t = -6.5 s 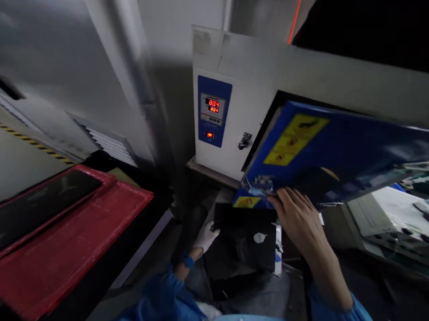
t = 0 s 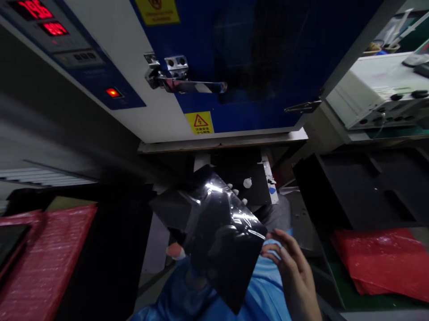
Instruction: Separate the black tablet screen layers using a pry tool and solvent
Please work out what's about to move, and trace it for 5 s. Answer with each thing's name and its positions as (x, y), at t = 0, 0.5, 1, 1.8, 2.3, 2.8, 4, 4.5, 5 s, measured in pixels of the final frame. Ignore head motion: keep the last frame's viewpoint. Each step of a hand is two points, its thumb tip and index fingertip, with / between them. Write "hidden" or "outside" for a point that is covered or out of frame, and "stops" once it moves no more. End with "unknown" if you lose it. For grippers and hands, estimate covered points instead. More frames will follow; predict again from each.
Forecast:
black tablet screen: (213, 234) (216, 239) (258, 266) (264, 290) (261, 295) (264, 297) (233, 269) (231, 269) (249, 283)
small white solvent bottle: (247, 183) (247, 183) (247, 183) (247, 183) (247, 183) (247, 183) (247, 183) (254, 183) (277, 219)
right hand: (278, 244)/(271, 233) (280, 250)/(266, 227) (304, 248)/(288, 231) (290, 250)/(292, 246) (286, 256)/(286, 250) (284, 254)/(284, 249) (262, 221)/(262, 216) (252, 184)/(250, 181) unknown

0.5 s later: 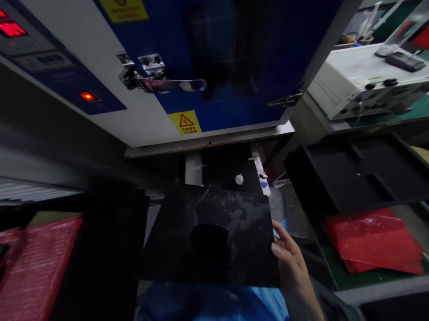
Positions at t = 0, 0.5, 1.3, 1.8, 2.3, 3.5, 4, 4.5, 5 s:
black tablet screen: (209, 236) (250, 258) (258, 280) (255, 285) (258, 286) (229, 264) (226, 264) (245, 276) (247, 279)
small white solvent bottle: (239, 179) (239, 179) (239, 179) (239, 179) (239, 179) (239, 179) (245, 179) (269, 211) (311, 269)
right hand: (270, 241)/(258, 220) (292, 235)/(278, 222) (280, 239)/(281, 235) (277, 245)/(276, 240) (275, 244)/(274, 239) (253, 214)/(253, 209) (243, 179)/(242, 177) unknown

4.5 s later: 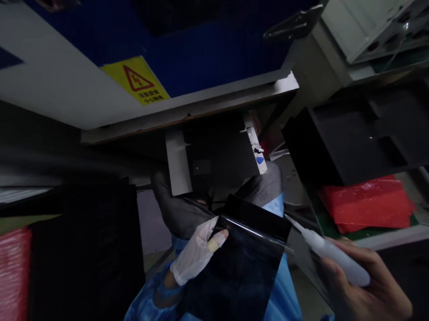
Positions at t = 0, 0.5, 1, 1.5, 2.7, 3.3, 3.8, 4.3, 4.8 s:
black tablet screen: (240, 266) (243, 269) (240, 267) (241, 267) (240, 268) (206, 251) (201, 240) (212, 210) (217, 203)
small white solvent bottle: (267, 193) (314, 254) (312, 253) (312, 255) (354, 279) (237, 143) (224, 132) stops
thin clear plastic pry card: (289, 251) (289, 251) (289, 251) (289, 251) (289, 251) hidden hidden (267, 158) (252, 135)
left hand: (229, 228)/(228, 232) (235, 230)/(228, 238) (235, 231)/(239, 229) (235, 231)/(225, 240) (233, 229)/(228, 232) (202, 211)/(208, 205) (197, 197)/(204, 197) (213, 175)/(213, 183) (219, 172)/(214, 179)

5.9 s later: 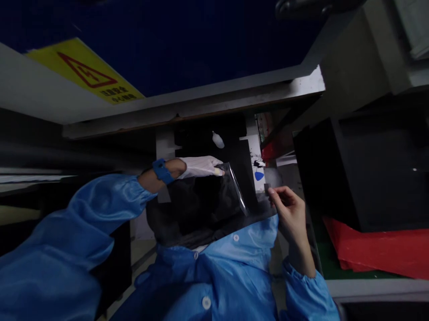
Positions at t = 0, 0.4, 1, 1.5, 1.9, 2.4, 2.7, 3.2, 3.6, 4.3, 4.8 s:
black tablet screen: (211, 192) (222, 184) (220, 181) stops
thin clear plastic pry card: (267, 189) (267, 186) (266, 183) (261, 178) stops
left hand: (227, 176)/(215, 174) (233, 166)/(231, 160) (228, 162)/(233, 153) (231, 164)/(238, 156) (230, 167)/(242, 162) (239, 206)/(239, 161) stops
right hand: (267, 188)/(268, 196) (270, 182)/(271, 189) (265, 183)/(267, 190) (259, 177)/(264, 186) (257, 176)/(262, 185) (258, 177)/(262, 187) (262, 181)/(263, 189) (261, 181)/(260, 188) stops

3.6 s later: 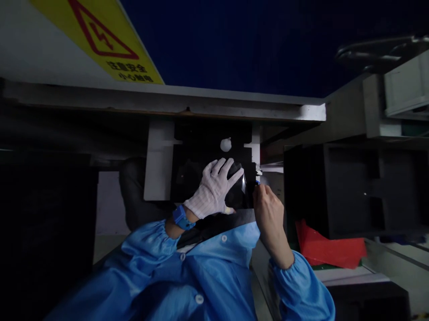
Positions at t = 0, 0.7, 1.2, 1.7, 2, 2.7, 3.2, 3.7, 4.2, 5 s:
right hand: (258, 191)/(253, 195) (257, 190)/(253, 195) (257, 189)/(253, 195) (257, 186)/(258, 198) (256, 188)/(254, 196) (258, 185)/(261, 199) (258, 185)/(260, 199) (258, 186)/(255, 197) (258, 186)/(257, 198) (257, 186)/(261, 200)

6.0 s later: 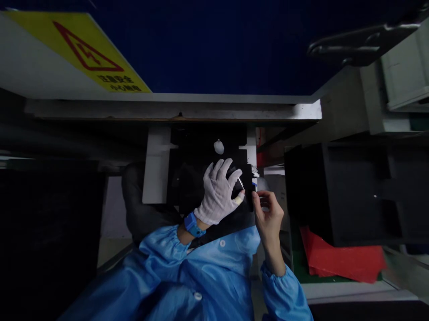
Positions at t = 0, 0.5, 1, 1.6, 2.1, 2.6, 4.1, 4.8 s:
small white solvent bottle: (219, 147) (219, 147) (219, 147) (284, 189) (273, 210) (272, 209) (276, 214) (275, 231)
left hand: (242, 187)/(238, 171) (244, 192)/(257, 187) (245, 189)/(250, 181) (243, 189)/(257, 187) (247, 190)/(255, 188) stops
right hand: (255, 191)/(254, 197) (256, 193)/(256, 198) (225, 158)/(228, 143) (286, 190)/(280, 177) (262, 202)/(270, 207) (261, 201)/(269, 207) (265, 205)/(273, 212) (263, 220)/(270, 229)

